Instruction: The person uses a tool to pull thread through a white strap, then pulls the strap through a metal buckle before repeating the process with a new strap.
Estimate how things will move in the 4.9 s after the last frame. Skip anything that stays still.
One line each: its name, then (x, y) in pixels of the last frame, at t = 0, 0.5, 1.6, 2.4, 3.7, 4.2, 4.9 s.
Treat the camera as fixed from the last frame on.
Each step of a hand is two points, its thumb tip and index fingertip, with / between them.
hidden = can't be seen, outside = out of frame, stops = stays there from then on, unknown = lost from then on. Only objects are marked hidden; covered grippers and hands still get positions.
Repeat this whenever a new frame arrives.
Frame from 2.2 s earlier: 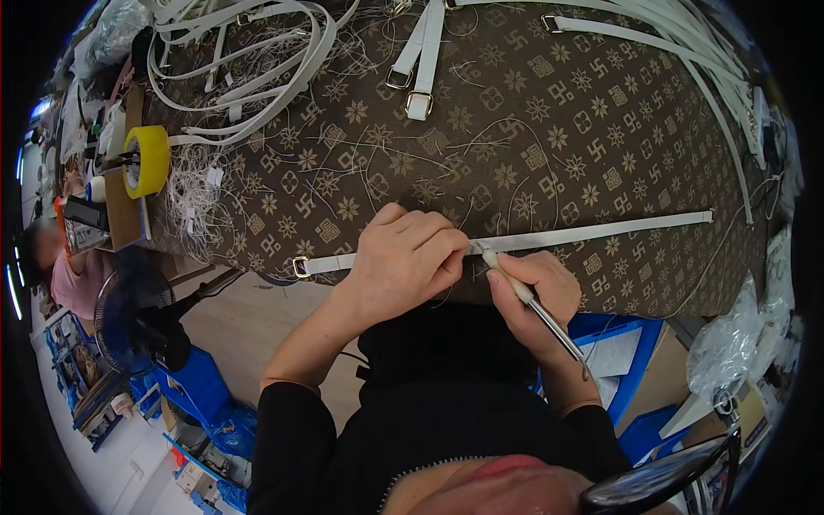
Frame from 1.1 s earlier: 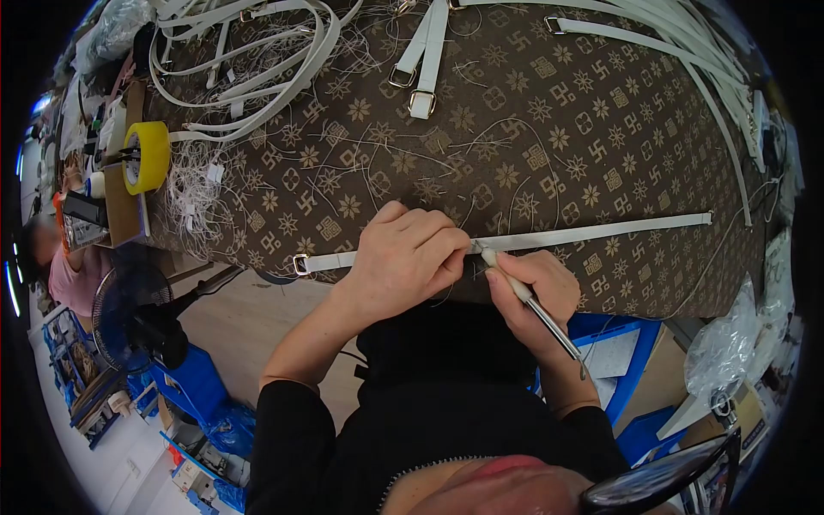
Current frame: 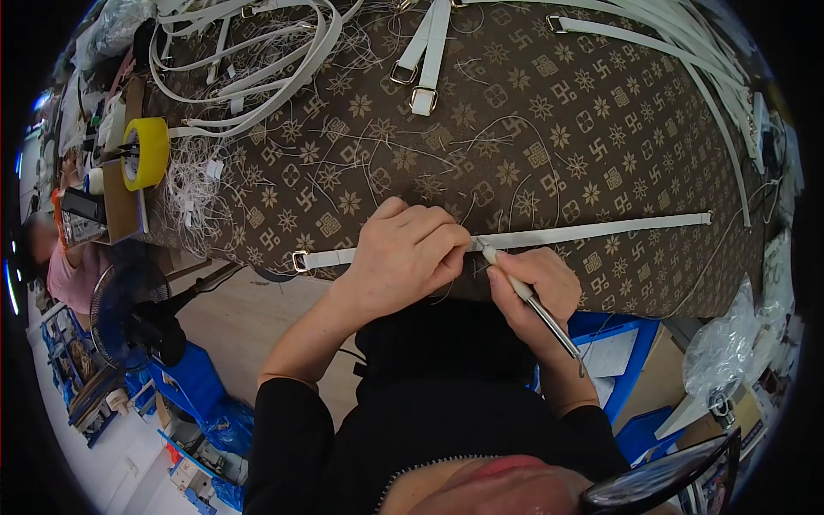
left hand: (450, 244)/(460, 239) (449, 243)/(460, 240) (375, 179)/(373, 165) (438, 242)/(446, 239) (436, 241)/(442, 238) unknown

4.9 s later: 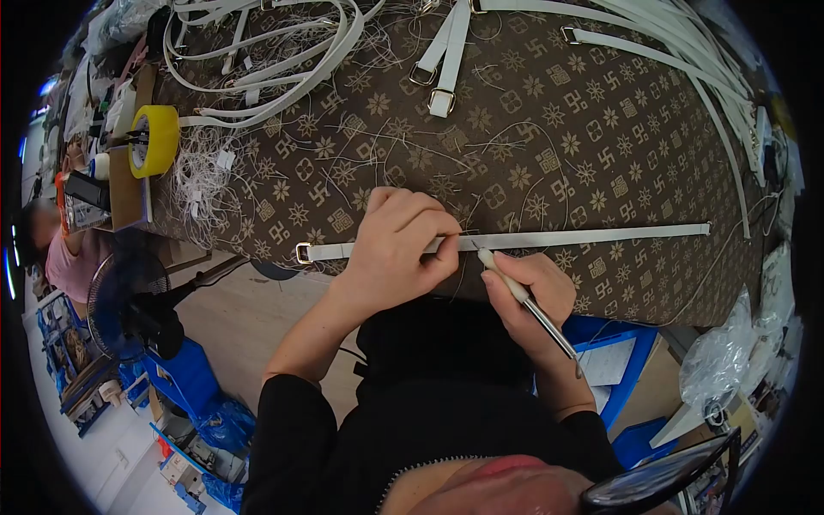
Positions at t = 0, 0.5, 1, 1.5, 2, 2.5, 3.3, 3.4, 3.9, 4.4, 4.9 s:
metal thread tool with white tip: (528, 301) (531, 301) (524, 302) (523, 299) (520, 299) (518, 298) (546, 302) (545, 302) (546, 310) (605, 303) (597, 296)
white strap with metal buckles: (512, 239) (513, 239) (515, 239) (514, 239) (512, 240) (511, 239) (511, 238) (515, 238) (546, 233) (535, 250) (510, 251)
left hand: (440, 235)/(450, 228) (446, 242)/(454, 234) (446, 241)/(455, 237) (446, 239)/(454, 236) (446, 241)/(454, 237) (445, 240)/(454, 236) (429, 248)/(428, 216) (437, 255)/(437, 227) (441, 252)/(434, 238) (438, 251)/(438, 257) (452, 264)/(460, 246)
right hand: (482, 274)/(493, 257) (485, 274)/(497, 256) (482, 275)/(493, 258) (479, 274)/(491, 254) (476, 272)/(487, 252) (476, 273)/(485, 251) (500, 280)/(510, 263) (500, 279)/(510, 262) (511, 286)/(521, 270) (593, 276)/(594, 255) (588, 268)/(589, 246)

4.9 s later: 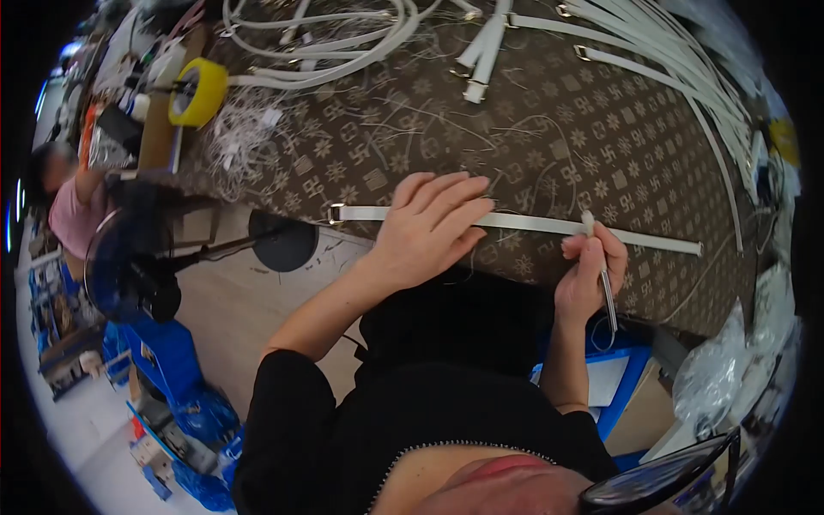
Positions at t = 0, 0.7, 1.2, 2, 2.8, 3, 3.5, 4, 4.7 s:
metal thread tool with white tip: (603, 268) (651, 257) hidden (735, 226) (724, 234) (732, 236) (696, 246) (587, 197) (641, 270)
white strap with metal buckles: (525, 223) (554, 227) (676, 43) (667, 49) (667, 49) (667, 49) (667, 49) (667, 49) hidden
white strap with metal buckles: hidden hidden hidden outside hidden outside (444, 191) (458, 201) (513, 208)
left hand: (474, 230)/(484, 207) (447, 226)/(440, 214) (550, 49)/outside outside unknown
right hand: (593, 241)/(594, 223) (643, 215)/(649, 207) unknown

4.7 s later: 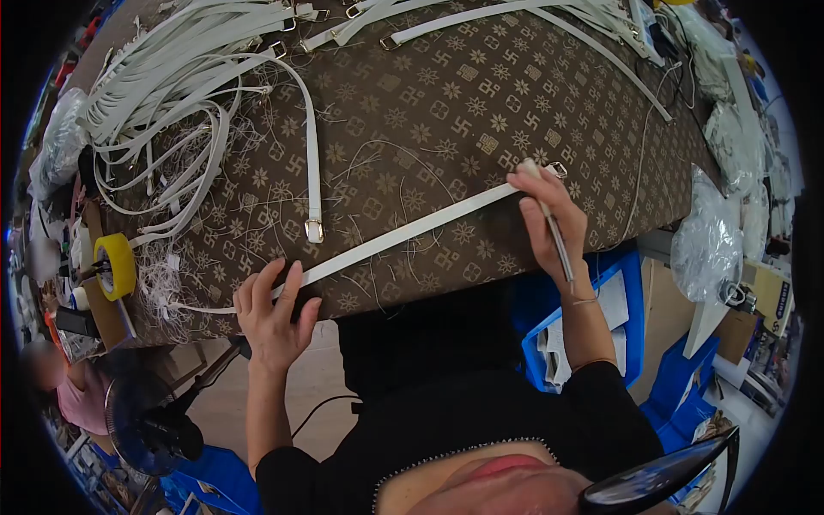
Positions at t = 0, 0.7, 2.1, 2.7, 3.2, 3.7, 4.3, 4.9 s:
metal thread tool with white tip: (550, 221) (527, 214) (602, 187) (474, 241) (472, 243) (470, 244) (470, 245) (480, 244)
white strap with metal buckles: (384, 242) (364, 252) (397, 259) (405, 239) (410, 237) (412, 240) (409, 239) (419, 237)
left hand: (310, 298)/(301, 268) (315, 309)/(295, 277) (335, 323)/(332, 305) (347, 268)/(333, 254) (393, 256)/(391, 238) (388, 247)/(389, 238) (387, 257)/(389, 245) (386, 250)/(389, 244)
right hand: (524, 198)/(518, 179) (499, 191)/(491, 172) (582, 159)/(582, 138) (435, 239)/(421, 215) (436, 245)/(423, 222) (433, 247)/(421, 225) (432, 247)/(420, 226) (450, 250)/(433, 220)

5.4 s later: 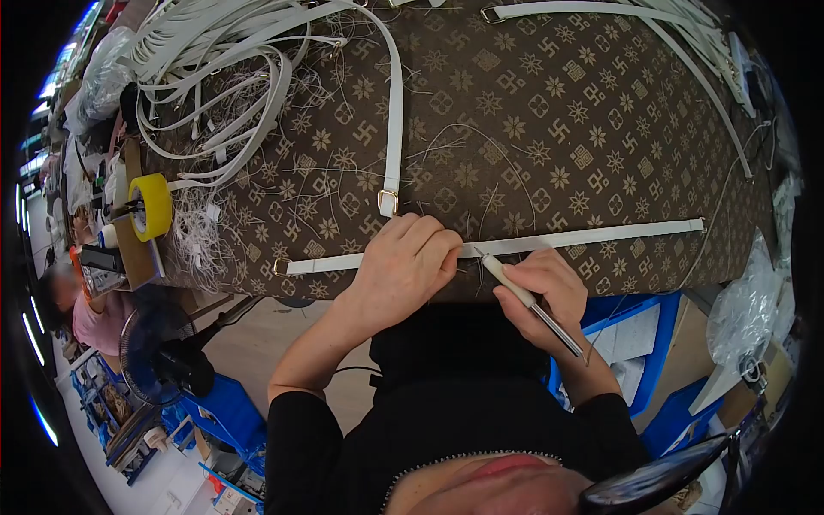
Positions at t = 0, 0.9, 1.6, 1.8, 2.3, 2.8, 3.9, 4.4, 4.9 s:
right hand: (491, 291)/(504, 267) (498, 290)/(507, 276) (488, 286)/(497, 270) (487, 283)/(496, 268) (492, 286)/(502, 270) (487, 284)/(498, 267) (480, 281)/(487, 262) (482, 282)/(488, 265) (491, 283)/(503, 267)

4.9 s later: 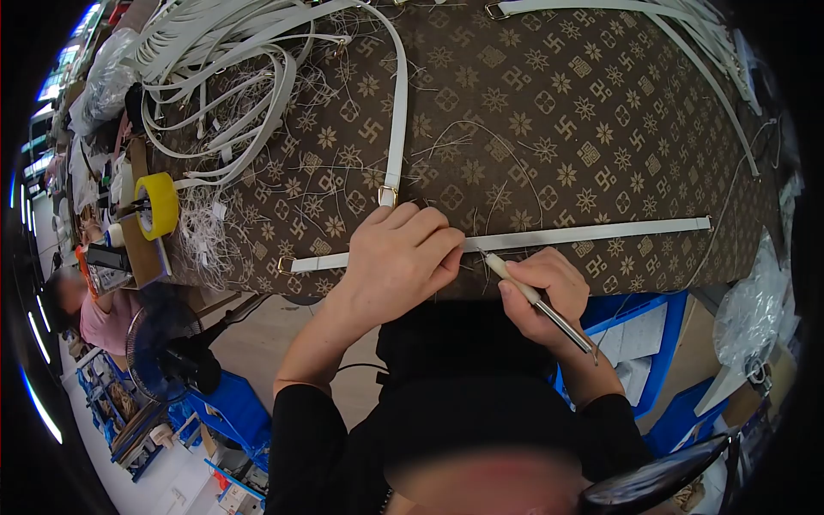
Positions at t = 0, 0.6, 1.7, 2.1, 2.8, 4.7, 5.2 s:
metal thread tool with white tip: (537, 301) (531, 303) (527, 301) (525, 300) (533, 300) (519, 299) (537, 304)

